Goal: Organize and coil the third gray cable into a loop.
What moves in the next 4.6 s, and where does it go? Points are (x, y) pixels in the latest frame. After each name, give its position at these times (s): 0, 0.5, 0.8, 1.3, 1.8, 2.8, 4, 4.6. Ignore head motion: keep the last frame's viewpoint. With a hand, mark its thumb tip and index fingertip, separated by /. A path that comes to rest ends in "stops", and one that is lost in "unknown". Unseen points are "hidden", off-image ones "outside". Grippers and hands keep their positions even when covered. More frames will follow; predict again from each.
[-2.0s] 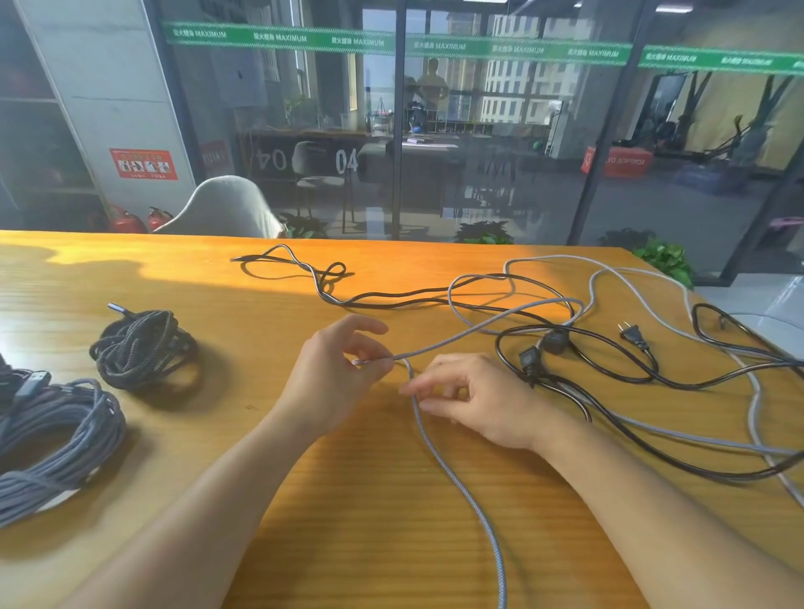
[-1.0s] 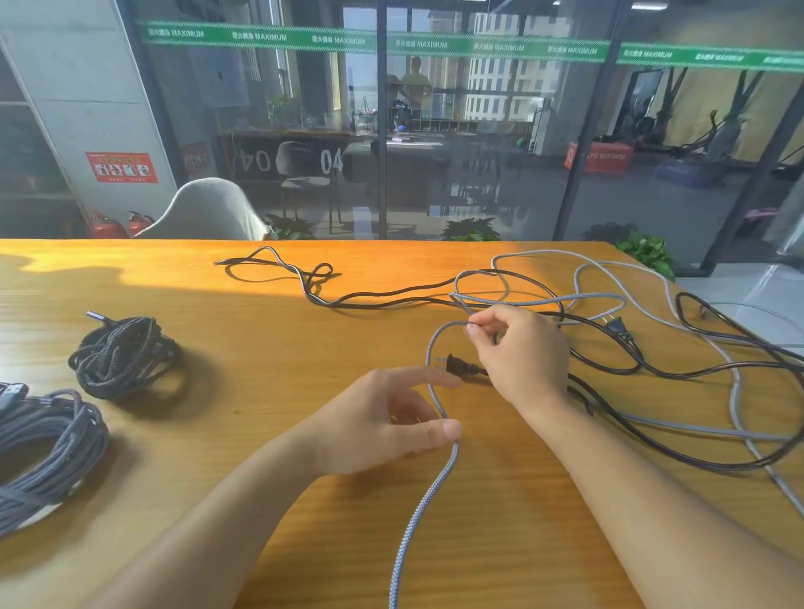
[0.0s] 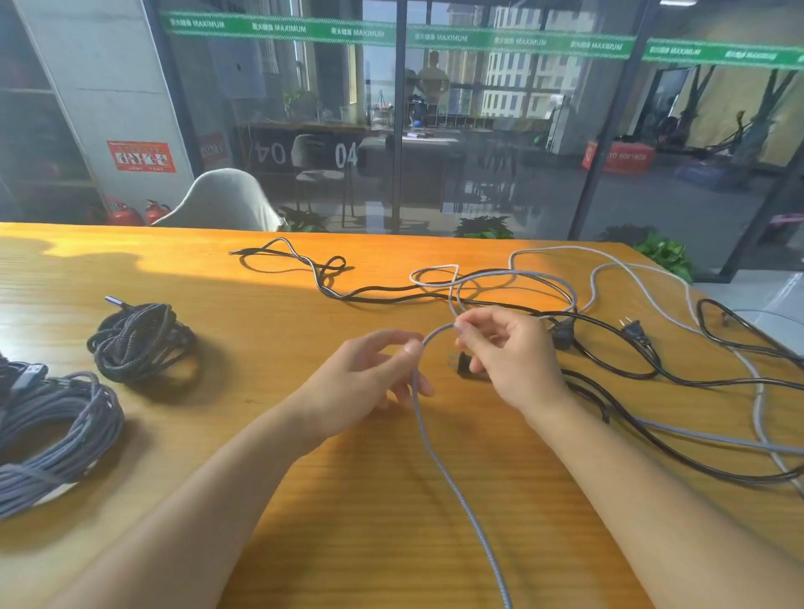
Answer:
gray braided cable: (433, 333) (370, 371) (398, 355) (428, 342) (346, 345) (395, 356) (417, 349) (419, 352)
left hand: (420, 346)/(429, 343) (366, 325)/(357, 303) (389, 324)/(376, 308) (430, 355)/(389, 307) (344, 313)/(319, 288) (381, 337)/(359, 306) (395, 348)/(405, 345) (401, 348)/(410, 350)
right hand: (461, 323)/(459, 326) (416, 410)/(388, 404) (418, 387)/(403, 383) (429, 328)/(416, 315) (399, 380)/(401, 388) (409, 375)/(404, 362) (438, 352)/(433, 358) (439, 355)/(433, 363)

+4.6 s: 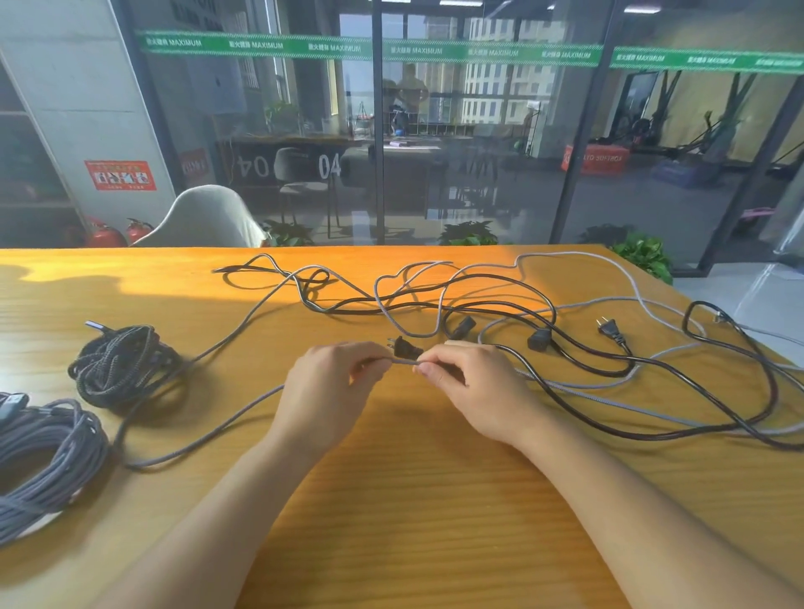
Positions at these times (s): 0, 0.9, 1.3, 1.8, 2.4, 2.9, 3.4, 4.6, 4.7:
gray braided cable: (402, 362) (359, 300) (385, 334) (407, 355) (411, 362) (396, 348) (376, 348) (386, 329) (388, 332)
left hand: (384, 359)/(393, 360) (404, 362)/(413, 320) (370, 336)/(381, 316) (397, 355)/(410, 341) (406, 368)/(414, 355) (360, 347)/(368, 335) (319, 334)/(327, 330) (326, 322)/(331, 324) (330, 334)/(336, 336)
right hand: (421, 364)/(416, 371) (433, 342)/(438, 367) (417, 361)/(418, 379) (424, 359)/(418, 370) (423, 362)/(413, 367) (434, 354)/(427, 375) (436, 358)/(433, 379) (449, 340)/(447, 359) (452, 340)/(448, 359)

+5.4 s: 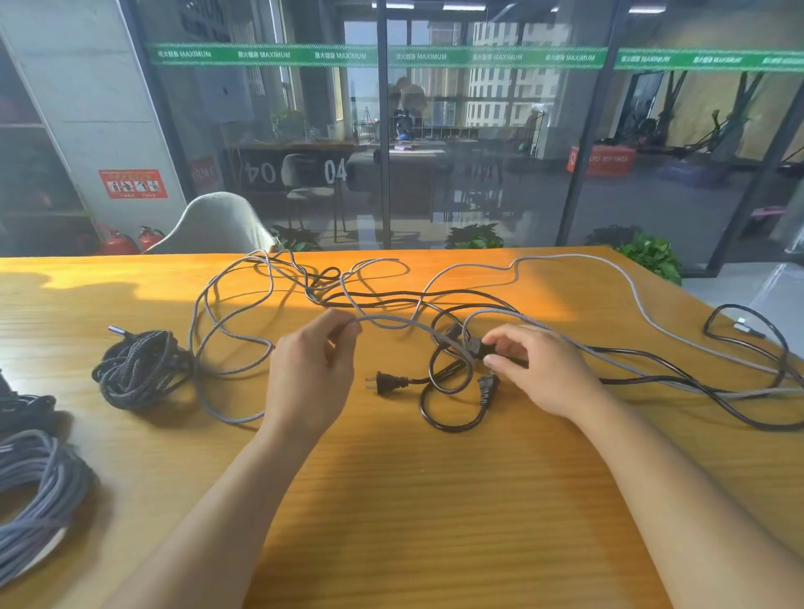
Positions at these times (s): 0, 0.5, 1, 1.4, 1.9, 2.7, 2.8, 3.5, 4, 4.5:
gray braided cable: (400, 319) (402, 308) (406, 296) (422, 282) (420, 253) (419, 329) (417, 328) (384, 321) (357, 321) (385, 335)
black power cord: (502, 357) (473, 367) (473, 367) (473, 367) (473, 367) (448, 373) (448, 372) (497, 318) (513, 322) (466, 422)
left hand: (351, 326)/(358, 333) (344, 312)/(356, 322) (339, 315)/(353, 328) (363, 322)/(367, 313) (407, 338)/(398, 305) (424, 368)/(428, 391) (421, 364)/(427, 387) (386, 338)/(396, 360) (359, 332)/(375, 349) (350, 319)/(374, 327)
right hand: (486, 356)/(482, 342) (457, 384)/(443, 355) (472, 329)/(468, 318) (484, 311)/(472, 324) (473, 314)/(458, 323) (434, 373)/(432, 365) (434, 372)/(435, 360) (501, 322)/(500, 342) (505, 314)/(487, 330) (502, 332)/(501, 326)

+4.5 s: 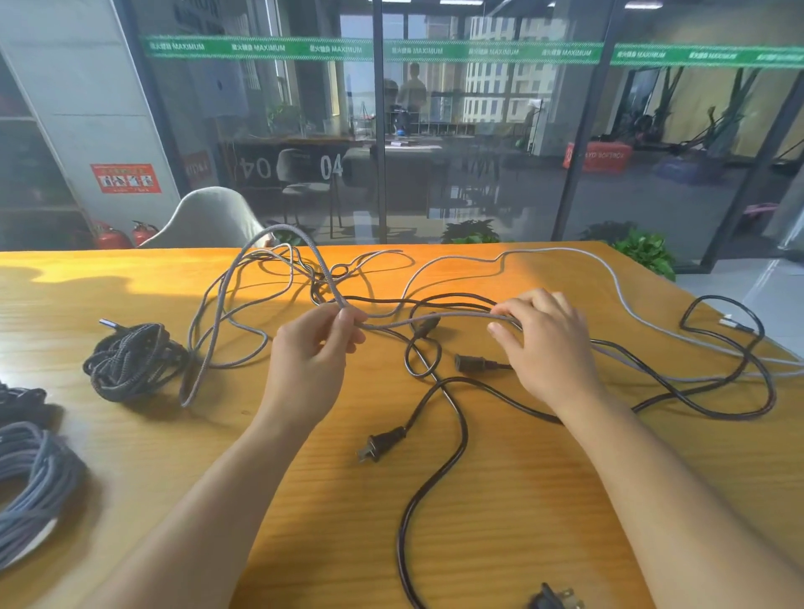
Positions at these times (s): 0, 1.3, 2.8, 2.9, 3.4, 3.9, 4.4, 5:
gray braided cable: (377, 326) (378, 352) (404, 368) (399, 364) (403, 330) (395, 331) (457, 344) (382, 350)
left hand: (341, 311)/(366, 319) (351, 314)/(367, 325) (386, 349)/(395, 351) (375, 345)/(383, 348) (358, 338)/(360, 338) (365, 340)/(371, 348) (426, 357)/(420, 388) (334, 286)/(397, 299)
right hand: (493, 324)/(492, 319) (440, 361)/(435, 380) (425, 358)/(428, 360) (437, 355)/(439, 365) (455, 331)/(449, 343) (478, 306)/(477, 329) (471, 300)/(452, 304) (389, 372)/(382, 408)

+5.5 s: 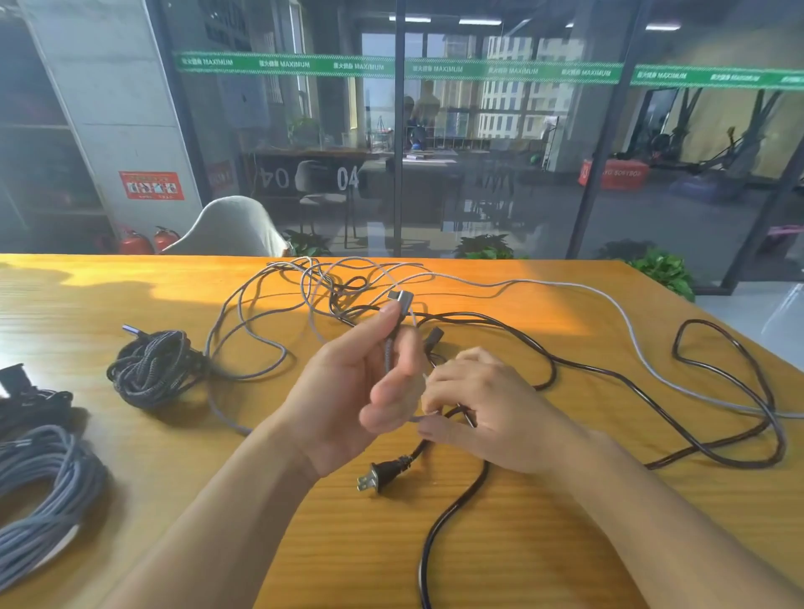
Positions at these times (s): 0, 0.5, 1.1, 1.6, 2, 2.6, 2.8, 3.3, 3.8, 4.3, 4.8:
gray braided cable: (392, 345) (432, 401) (423, 349) (406, 346) (387, 370) (419, 385) (411, 382) (409, 389) (449, 349) (417, 359) (384, 362)
left hand: (408, 311)/(405, 374) (395, 326)/(390, 387) (411, 332)/(451, 373) (381, 313)/(430, 329) (372, 300)/(413, 333) (396, 325)/(359, 373) (389, 319)/(357, 366) (380, 315)/(369, 368) (442, 355)/(474, 408) (408, 319)/(433, 382) (361, 313)/(396, 343)
right hand: (412, 414)/(433, 419) (486, 349)/(518, 349) (437, 354)/(424, 360) (434, 358)/(431, 384) (403, 396)/(404, 424) (510, 346)/(536, 355) (444, 414)/(451, 418) (515, 427)/(516, 433) (481, 334)/(487, 350) (440, 370)/(422, 376) (441, 392)/(454, 426)

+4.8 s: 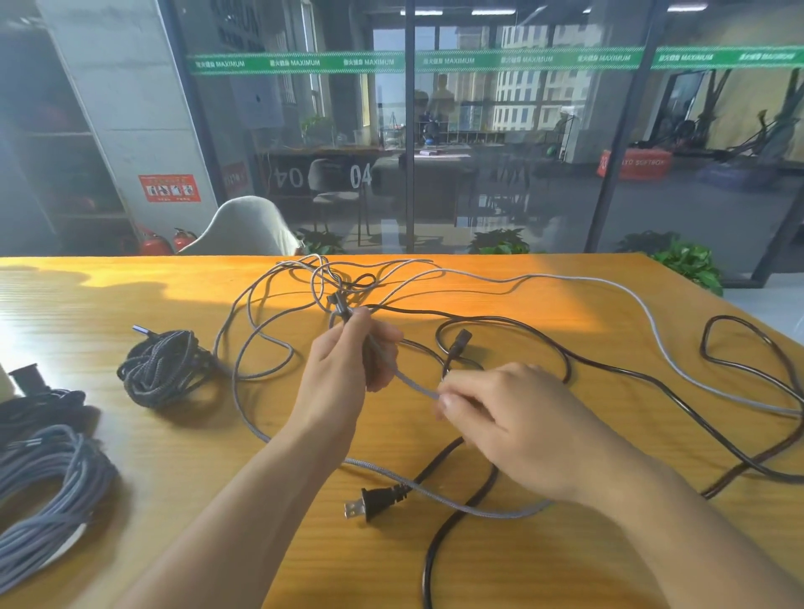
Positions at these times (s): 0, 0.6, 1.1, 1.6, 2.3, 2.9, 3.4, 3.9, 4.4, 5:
gray braided cable: (387, 362) (423, 366) (450, 380) (453, 346) (398, 353) (402, 345) (437, 382) (441, 342) (404, 359) (420, 355)
left hand: (364, 311)/(400, 342) (398, 313)/(380, 349) (424, 341)/(391, 378) (460, 373)/(449, 419) (399, 312)/(411, 356) (357, 292)/(346, 327) (408, 341)/(369, 380) (444, 359)/(435, 401) (402, 320)/(405, 370) (389, 301)/(390, 352)
right hand: (445, 393)/(460, 429) (446, 431)/(490, 462) (499, 331)/(534, 351) (494, 301)/(514, 326) (418, 387)/(396, 328) (400, 440)/(435, 474) (510, 351)/(553, 353) (475, 323)/(480, 361) (430, 372)/(419, 373) (382, 462)/(422, 489)

